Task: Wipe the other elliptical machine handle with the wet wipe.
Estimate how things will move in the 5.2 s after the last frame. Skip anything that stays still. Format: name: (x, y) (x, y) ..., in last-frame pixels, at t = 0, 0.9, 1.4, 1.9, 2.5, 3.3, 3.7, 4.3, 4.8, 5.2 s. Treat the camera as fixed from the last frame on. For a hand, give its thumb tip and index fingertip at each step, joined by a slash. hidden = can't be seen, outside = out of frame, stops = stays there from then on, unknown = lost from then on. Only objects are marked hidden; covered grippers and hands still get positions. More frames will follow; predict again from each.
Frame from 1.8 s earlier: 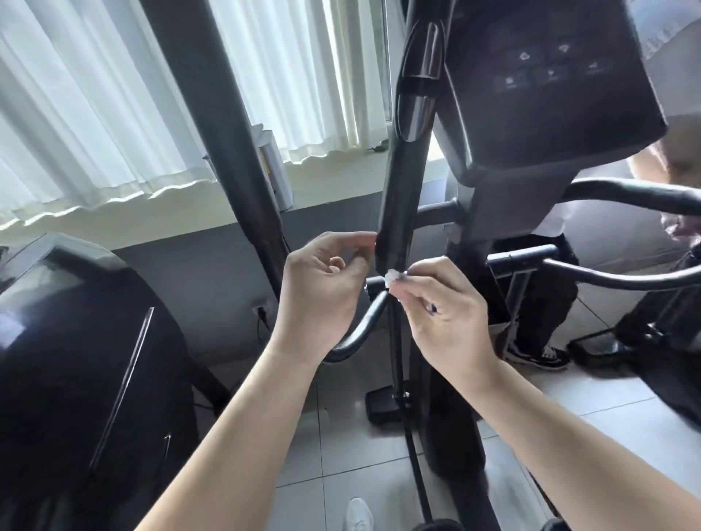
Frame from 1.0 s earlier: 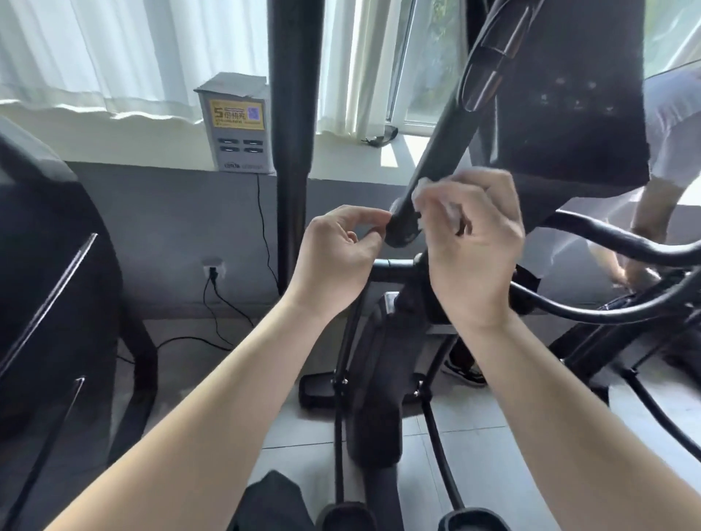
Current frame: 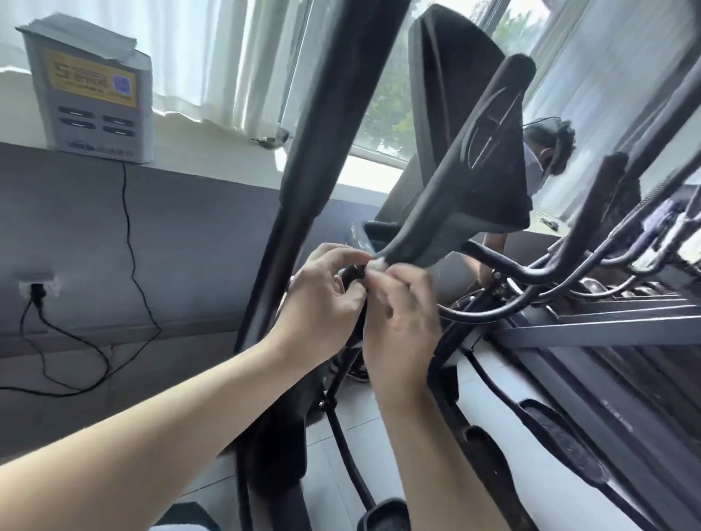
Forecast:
white wet wipe: (377, 266) (430, 226) (423, 253) (392, 272) (457, 215) (402, 242) (372, 278) (382, 271) (390, 282) (388, 280)
left hand: (358, 280)/(375, 262) (366, 284)/(378, 255) (366, 283)/(385, 260) (362, 281)/(387, 266) (372, 272)/(397, 265) (359, 274)/(385, 262) (364, 278)/(396, 266) (350, 285)/(381, 272) (354, 277)/(376, 269) (356, 276)/(377, 271)
right hand: (380, 276)/(377, 272) (443, 234)/(440, 236) (421, 268)/(426, 259) (406, 270)/(408, 268) (452, 227)/(460, 214) (408, 256)/(396, 260) (370, 290)/(368, 293) (366, 277)/(373, 277) (377, 285)/(390, 284) (378, 283)/(389, 279)

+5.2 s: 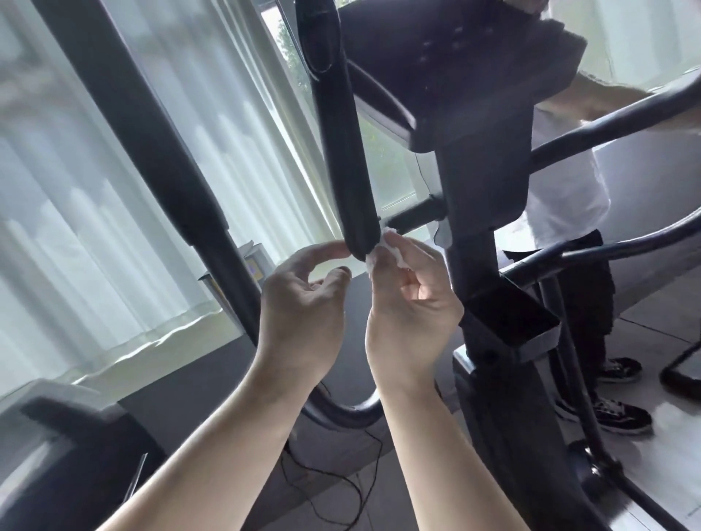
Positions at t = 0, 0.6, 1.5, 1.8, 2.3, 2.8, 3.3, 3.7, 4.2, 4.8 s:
white wet wipe: (386, 245) (370, 241) (375, 265) (354, 250) (411, 210) (381, 121) (360, 135) (344, 44) (354, 100) (377, 224)
left hand: (341, 265)/(357, 244) (337, 254)/(353, 237) (353, 245)/(354, 243) (350, 241)/(345, 245) (352, 210)/(347, 203) (321, 113)/(307, 125) (339, 103)/(334, 104) (350, 97)/(338, 104) (358, 91)/(348, 85) (367, 200)/(348, 165)
right hand: (380, 257)/(384, 244) (362, 253)/(367, 234) (389, 260)/(377, 246) (379, 253)/(361, 232) (419, 184)/(422, 191) (393, 109)/(393, 108) (360, 136)/(362, 119) (345, 50)/(348, 34) (354, 111)/(360, 80) (381, 230)/(375, 213)

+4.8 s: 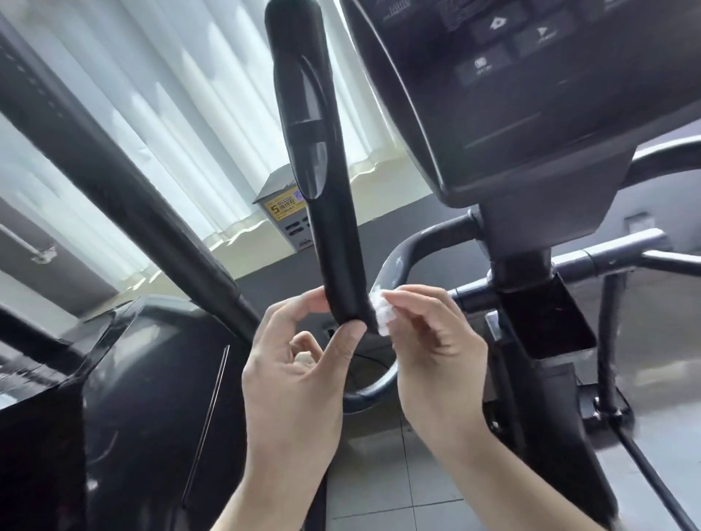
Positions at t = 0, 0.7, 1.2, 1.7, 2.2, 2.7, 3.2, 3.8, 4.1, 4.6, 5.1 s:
white wet wipe: (381, 310) (368, 313) (382, 319) (386, 306) (402, 309) (374, 320) (371, 317) (387, 323) (405, 243) (391, 270) (394, 295)
left hand: (361, 322)/(341, 294) (345, 317)/(339, 289) (343, 319)/(339, 294) stops
right hand: (385, 313)/(380, 300) (369, 320)/(370, 311) (392, 323)/(385, 311) (387, 303)/(387, 293) (404, 306)/(416, 296) (382, 322)/(375, 299) (383, 326)/(377, 311) (394, 328)/(386, 314) (409, 241)/(407, 238) (406, 270)/(399, 257) (403, 294)/(396, 288)

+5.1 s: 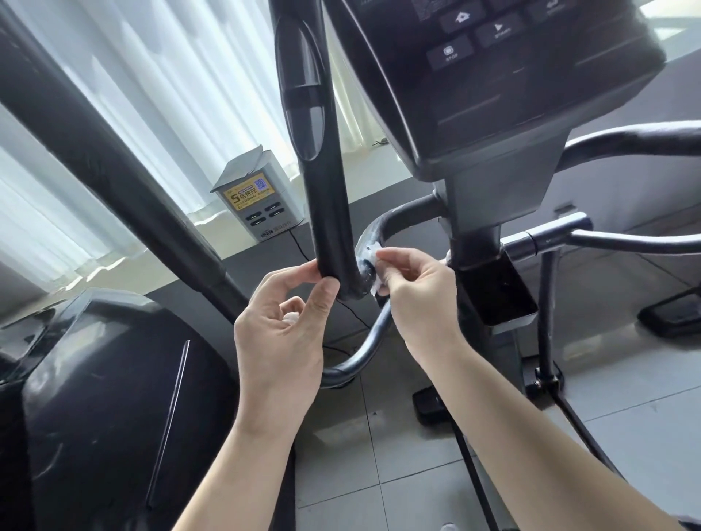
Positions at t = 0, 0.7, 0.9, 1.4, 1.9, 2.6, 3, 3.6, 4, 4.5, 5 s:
white wet wipe: (372, 265) (384, 222) (383, 223) (374, 257) (369, 290) (364, 327) (314, 390) (165, 347) (201, 282) (281, 229) (299, 237)
left hand: (330, 279)/(325, 265) (331, 278)/(327, 261) (330, 279)/(325, 262) (329, 280)/(327, 264) (328, 282)/(324, 266) (329, 337)/(327, 322) (315, 404)/(312, 411) (157, 336)/(151, 343) (184, 276)/(180, 282) (276, 226)/(268, 228) (296, 238)/(291, 236)
right hand: (381, 263)/(374, 257) (392, 223)/(389, 219) (388, 230)/(384, 225) (381, 254)/(379, 246) (375, 282)/(369, 277) (372, 324)/(372, 319) (331, 385)/(315, 385) (167, 351)/(175, 350) (223, 281)/(219, 281) (285, 233)/(290, 230) (304, 242)/(304, 238)

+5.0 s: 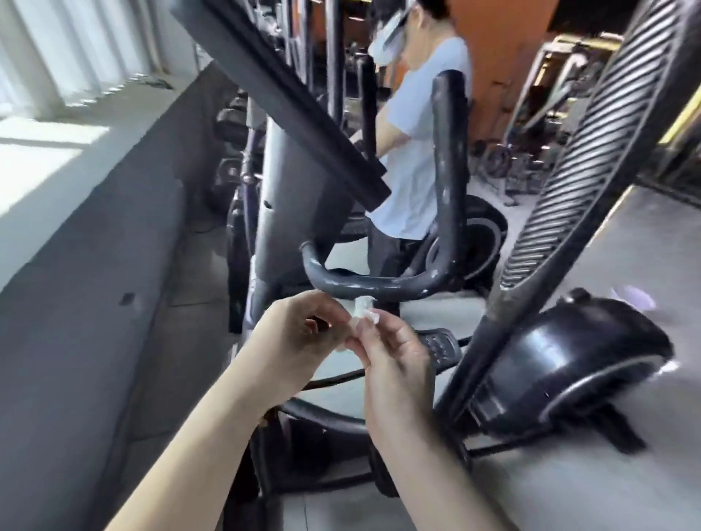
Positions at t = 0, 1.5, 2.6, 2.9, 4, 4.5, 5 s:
white wet wipe: (365, 312) (440, 182) (429, 125) (424, 164) (418, 106) (428, 101) (389, 137)
left hand: (352, 326)/(350, 328) (408, 171)/(426, 149) (402, 176)/(422, 152) (402, 170)/(411, 148) (402, 169)/(419, 152) (404, 164)/(427, 153) (382, 141)/(392, 127)
right hand: (361, 319)/(361, 313) (439, 195)/(428, 189) (439, 117)/(432, 125) (431, 158)/(422, 168) (426, 94)/(420, 104) (437, 96)/(425, 99) (400, 142)/(386, 136)

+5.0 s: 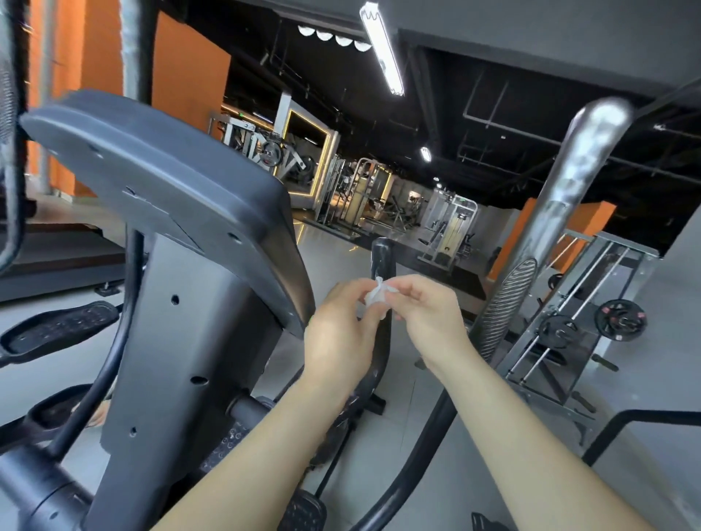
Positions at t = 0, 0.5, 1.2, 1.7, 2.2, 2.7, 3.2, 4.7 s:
white wet wipe: (379, 292) (377, 250) (377, 282) (374, 265) (371, 285) (369, 304) (373, 295) (376, 263)
left hand: (379, 298)/(379, 285) (372, 248)/(385, 273) (370, 280)/(377, 304) (372, 267)/(381, 284) (393, 228)/(394, 233) (373, 307)/(375, 299) (386, 302)/(381, 308) (357, 306)/(371, 288)
right hand: (387, 295)/(377, 292) (401, 281)/(393, 257) (399, 288)/(392, 258) (400, 286)/(394, 258) (402, 288)/(396, 261) (401, 296)/(397, 267) (404, 299)/(398, 273) (390, 261)/(383, 257)

